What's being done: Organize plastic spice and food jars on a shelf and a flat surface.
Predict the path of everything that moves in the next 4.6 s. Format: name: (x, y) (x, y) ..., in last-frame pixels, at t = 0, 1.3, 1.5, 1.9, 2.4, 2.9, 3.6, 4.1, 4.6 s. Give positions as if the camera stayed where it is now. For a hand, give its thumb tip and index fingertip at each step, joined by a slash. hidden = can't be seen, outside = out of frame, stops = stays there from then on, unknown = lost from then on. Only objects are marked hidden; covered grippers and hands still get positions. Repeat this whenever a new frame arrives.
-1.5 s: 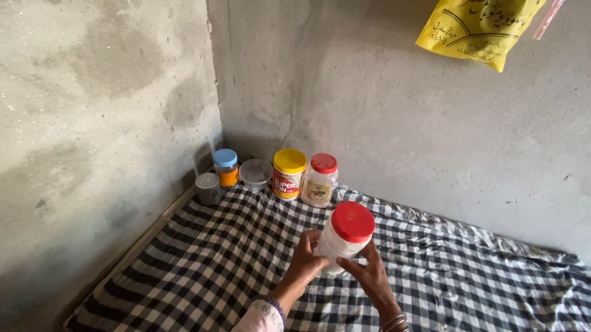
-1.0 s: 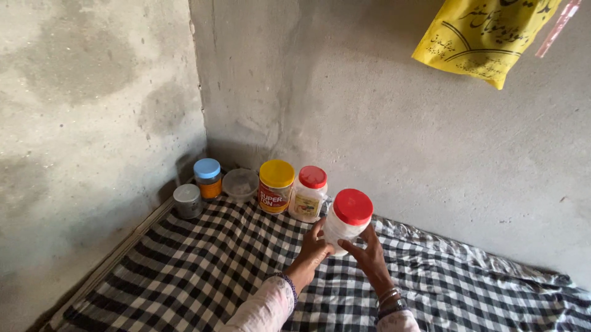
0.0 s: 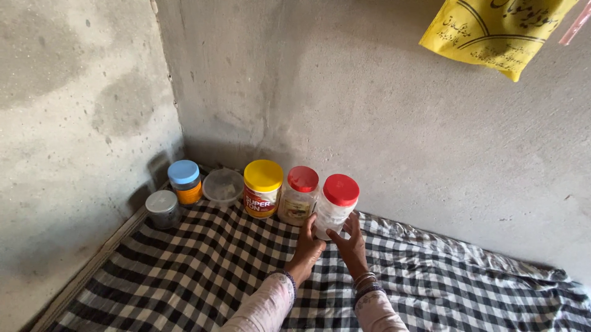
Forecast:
left hand: (323, 246)/(315, 214) (327, 247)/(323, 206) (324, 249)/(319, 207) (313, 248)/(299, 216) (262, 255)/(245, 213) (159, 274)/(134, 226) outside unknown
right hand: (326, 231)/(345, 211) (336, 230)/(360, 203) (337, 232)/(358, 205) (322, 248)/(336, 216) (278, 264)/(289, 219) (192, 286)/(186, 229) outside unknown

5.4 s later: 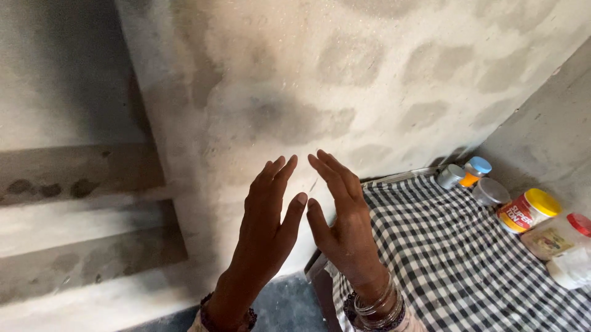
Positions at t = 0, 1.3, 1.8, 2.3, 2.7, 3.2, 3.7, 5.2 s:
red-lidded jar of red spice powder: hidden outside outside outside outside outside outside (5, 187)
left hand: (304, 195)/(294, 159) (22, 174)/(29, 129) outside outside outside outside outside outside
right hand: (310, 200)/(313, 159) (44, 187)/(3, 127) outside outside outside outside outside outside

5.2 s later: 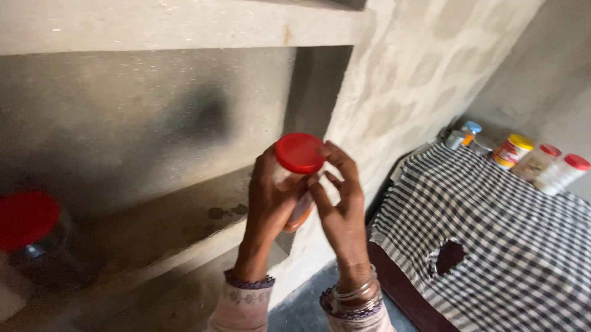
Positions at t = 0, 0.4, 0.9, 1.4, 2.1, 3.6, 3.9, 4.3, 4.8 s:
red-lidded jar of red spice powder: (296, 182) (354, 205) (396, 205) (459, 201) (522, 210) (564, 236) (568, 237) (590, 224) (580, 203)
left hand: (315, 178)/(287, 143) (373, 198)/(351, 164) (423, 189)/(404, 164) (499, 179)/(474, 155) (573, 182)/(544, 165) outside/(580, 192) outside/(565, 189) outside/(562, 191) outside/(590, 182)
right hand: (313, 180)/(322, 150) (376, 192)/(386, 169) (426, 199)/(432, 171) (500, 202)/(494, 172) (572, 209)/(549, 186) outside outside outside (582, 227)/outside

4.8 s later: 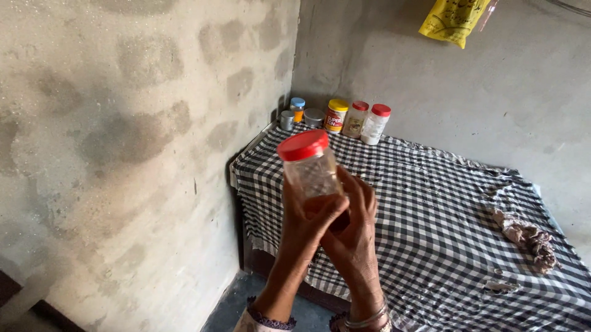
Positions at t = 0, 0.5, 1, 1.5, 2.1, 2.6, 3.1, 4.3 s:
red-lidded jar of red spice powder: (315, 181) (299, 186) (300, 184) (322, 178) (342, 179) (369, 158) (391, 135) (402, 111)
left hand: (339, 204)/(303, 161) (308, 192)/(281, 170) (286, 188)/(280, 166) (314, 188)/(311, 180) (332, 187)/(334, 180) (357, 161)/(358, 159) (382, 135)/(377, 138) (398, 114)/(386, 114)
right hand: (307, 215)/(340, 173) (338, 211)/(327, 183) (352, 200)/(332, 188) (369, 197)/(348, 188) (381, 198)/(370, 188) (404, 177)/(394, 167) (421, 154)/(410, 147) (430, 124)/(414, 123)

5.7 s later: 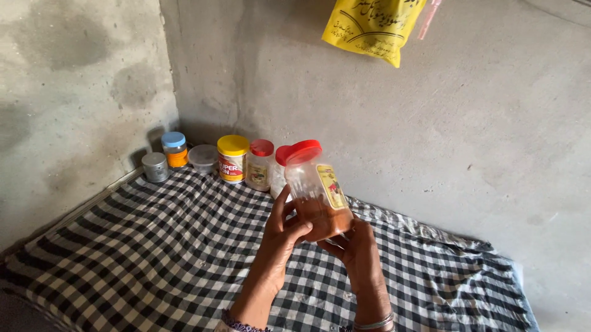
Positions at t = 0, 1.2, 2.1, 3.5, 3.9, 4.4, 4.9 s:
red-lidded jar of red spice powder: (317, 191) (320, 211) (324, 199) (315, 179) stops
left hand: (309, 226)/(287, 189) (303, 224)/(298, 220) (305, 217)/(305, 214) (305, 218)/(303, 200) (308, 218)/(302, 199) stops
right hand: (361, 220)/(336, 215) (335, 238)/(336, 225) (330, 221)/(337, 213) (317, 218)/(318, 205) stops

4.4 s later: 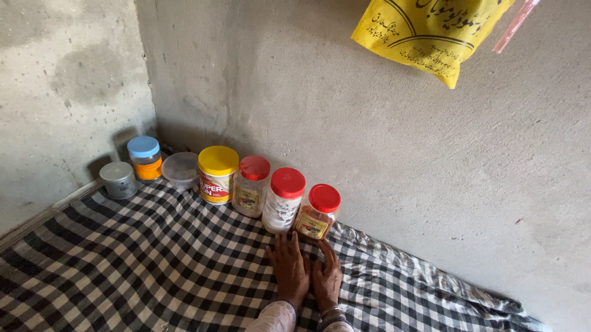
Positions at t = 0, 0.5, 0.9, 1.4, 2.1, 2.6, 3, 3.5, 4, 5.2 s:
left hand: (307, 256)/(293, 231) (309, 255)/(293, 232) (310, 257)/(294, 234) (305, 278)/(301, 256) (298, 310)/(294, 280) (288, 324)/(278, 280) outside/(249, 288) outside/(124, 301) outside unknown
right hand: (320, 262)/(321, 241) (320, 262)/(321, 241) (319, 263)/(321, 243) (311, 279)/(309, 261) (298, 307)/(302, 281) (288, 323)/(292, 285) (263, 331)/(266, 292) outside/(151, 305) outside unknown

